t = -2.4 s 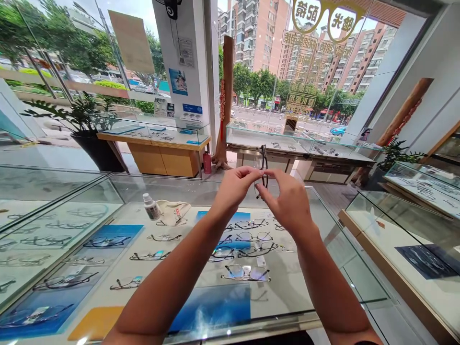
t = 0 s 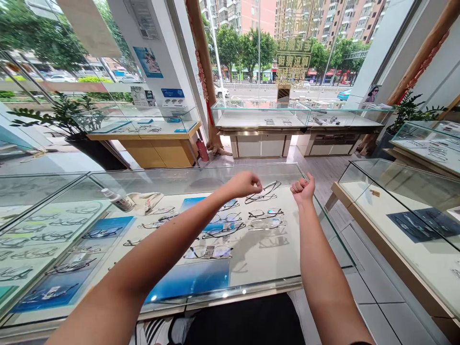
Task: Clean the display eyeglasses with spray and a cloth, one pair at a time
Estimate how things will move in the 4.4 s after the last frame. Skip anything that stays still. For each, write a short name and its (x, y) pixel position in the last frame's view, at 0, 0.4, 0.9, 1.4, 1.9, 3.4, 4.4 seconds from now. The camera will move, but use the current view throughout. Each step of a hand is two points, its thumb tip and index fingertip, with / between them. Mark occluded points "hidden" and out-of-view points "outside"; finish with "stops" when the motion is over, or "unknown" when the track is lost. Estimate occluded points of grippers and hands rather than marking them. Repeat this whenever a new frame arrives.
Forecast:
thin dark-framed eyeglasses: (267, 189) (201, 181) (200, 188) (204, 190) (204, 191) (215, 191) (204, 182)
left hand: (259, 192)/(258, 193) (196, 183)/(199, 186) (194, 191)/(198, 192) (198, 192)/(202, 193) (201, 193)/(206, 193) (211, 199)/(215, 199) (192, 188)/(196, 186)
right hand: (308, 173)/(307, 188) (297, 169)/(294, 180) (209, 193)/(211, 194) (208, 195)/(210, 196) (205, 194)/(210, 197) (214, 190)/(216, 191) (224, 188)/(231, 181)

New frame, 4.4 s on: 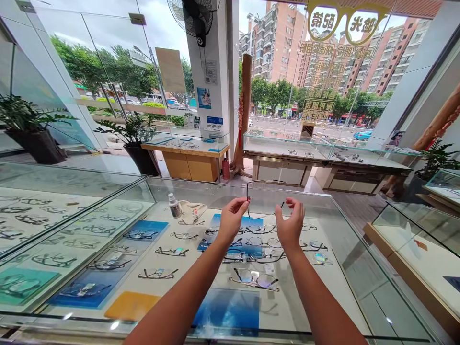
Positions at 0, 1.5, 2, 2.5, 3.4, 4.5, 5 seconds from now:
thin dark-framed eyeglasses: (259, 199) (273, 208) (274, 205) (276, 205) (260, 213) (273, 208) (273, 208)
small spray bottle: (175, 206) hidden (173, 206) (216, 197) (244, 210) (230, 200) (156, 209)
left hand: (250, 203)/(249, 202) (192, 193)/(176, 184) (183, 206)/(174, 203) (219, 191)/(222, 194) (249, 205)/(249, 212) (236, 198)/(234, 201) (162, 207)/(154, 205)
right hand: (276, 207)/(281, 203) (265, 214)/(262, 213) (269, 212)/(266, 211) (273, 209)/(268, 209) (260, 216)/(256, 222) (272, 208)/(266, 211) (273, 208)/(270, 210)

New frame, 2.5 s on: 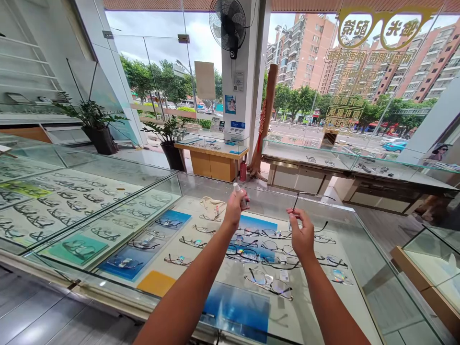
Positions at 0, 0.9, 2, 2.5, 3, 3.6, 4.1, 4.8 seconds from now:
thin dark-framed eyeglasses: (295, 211) (280, 216) (293, 213) (292, 214) (293, 213) (295, 214) (295, 213) (289, 213)
small spray bottle: (239, 196) (264, 212) (252, 200) (187, 200) (186, 204) stops
beige cleaning cloth: (213, 207) (213, 207) (213, 207) (213, 207) (213, 207) (213, 207) (218, 203) (283, 205)
left hand: (243, 190)/(244, 194) (269, 207)/(268, 214) (257, 199)/(255, 202) (191, 200)/(184, 196) (192, 204)/(183, 200) (228, 199)/(229, 195) (221, 206)/(221, 205) (267, 201)/(263, 200)
right hand: (292, 214)/(287, 214) (279, 219)/(275, 225) (291, 213)/(286, 215) (293, 214)/(289, 215) (293, 214)/(289, 215) (293, 213)/(289, 215) (293, 212)/(289, 214) (287, 215)/(283, 217)

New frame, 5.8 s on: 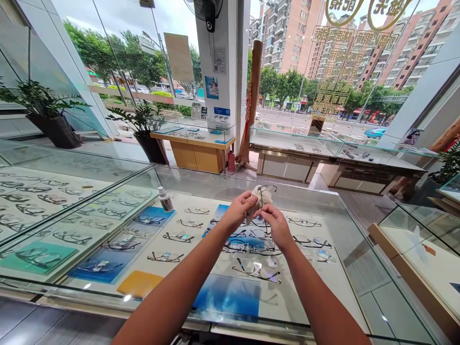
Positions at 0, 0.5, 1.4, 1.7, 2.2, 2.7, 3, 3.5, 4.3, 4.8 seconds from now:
thin dark-framed eyeglasses: (262, 206) (260, 208) (263, 209) (257, 211) (262, 209) (256, 212) (265, 204) (261, 207) (271, 205) (274, 208)
beige cleaning cloth: (260, 201) (260, 204) (260, 205) (257, 206) (259, 204) (245, 208) (225, 199) (217, 243) (263, 229) (283, 224)
left hand: (259, 197)/(260, 196) (260, 203)/(261, 205) (262, 207)/(264, 198) (259, 196)/(259, 203) (263, 206)/(263, 201) (252, 190)/(260, 202) (240, 182)/(253, 187) (255, 211)/(258, 220) (272, 214)/(276, 214) (276, 216)/(275, 209)
right hand: (261, 211)/(259, 217) (261, 212)/(260, 217) (264, 210)/(262, 215) (257, 214)/(256, 218) (263, 212)/(261, 216) (256, 215)/(254, 216) (268, 209)/(266, 213) (273, 214)/(274, 216) (275, 203)/(272, 204) (279, 205)/(278, 207)

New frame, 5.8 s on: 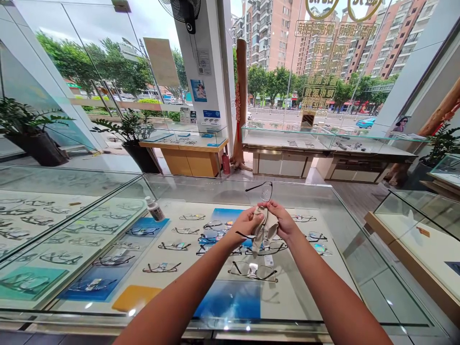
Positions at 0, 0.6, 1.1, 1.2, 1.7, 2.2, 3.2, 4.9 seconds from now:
thin dark-framed eyeglasses: (262, 207) (265, 206) (261, 206) (262, 205) (261, 204) (263, 204) (250, 214) (251, 229)
beige cleaning cloth: (264, 227) (263, 223) (258, 225) (261, 222) (260, 224) (252, 207) (250, 216) (236, 239)
left hand: (266, 216)/(270, 208) (265, 214)/(269, 207) (263, 207)/(266, 206) (264, 211)/(266, 207) (264, 210)/(264, 217) (249, 197)/(256, 202) (251, 200)/(254, 212) (242, 211)/(245, 227)
right hand: (267, 204)/(266, 206) (266, 202)/(266, 205) (263, 203)/(262, 204) (264, 203)/(262, 203) (264, 203)/(262, 205) (266, 202)/(264, 205) (254, 216)/(253, 217) (265, 214)/(257, 214)

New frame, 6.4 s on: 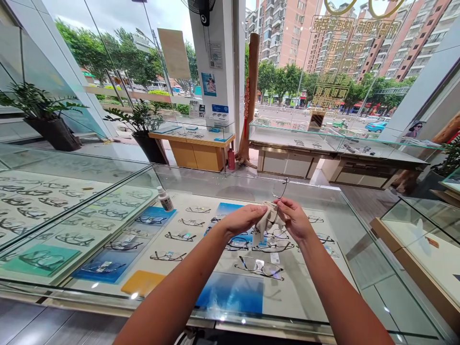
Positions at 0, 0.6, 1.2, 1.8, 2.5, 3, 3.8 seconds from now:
beige cleaning cloth: (264, 219) (269, 220) (268, 218) (271, 216) (275, 214) (268, 217) (264, 210)
left hand: (269, 208)/(272, 219) (272, 210)/(278, 214) (276, 208)/(278, 210) (277, 213)/(278, 212) (276, 213)/(278, 212) (270, 203)/(269, 215) (261, 193)/(264, 203)

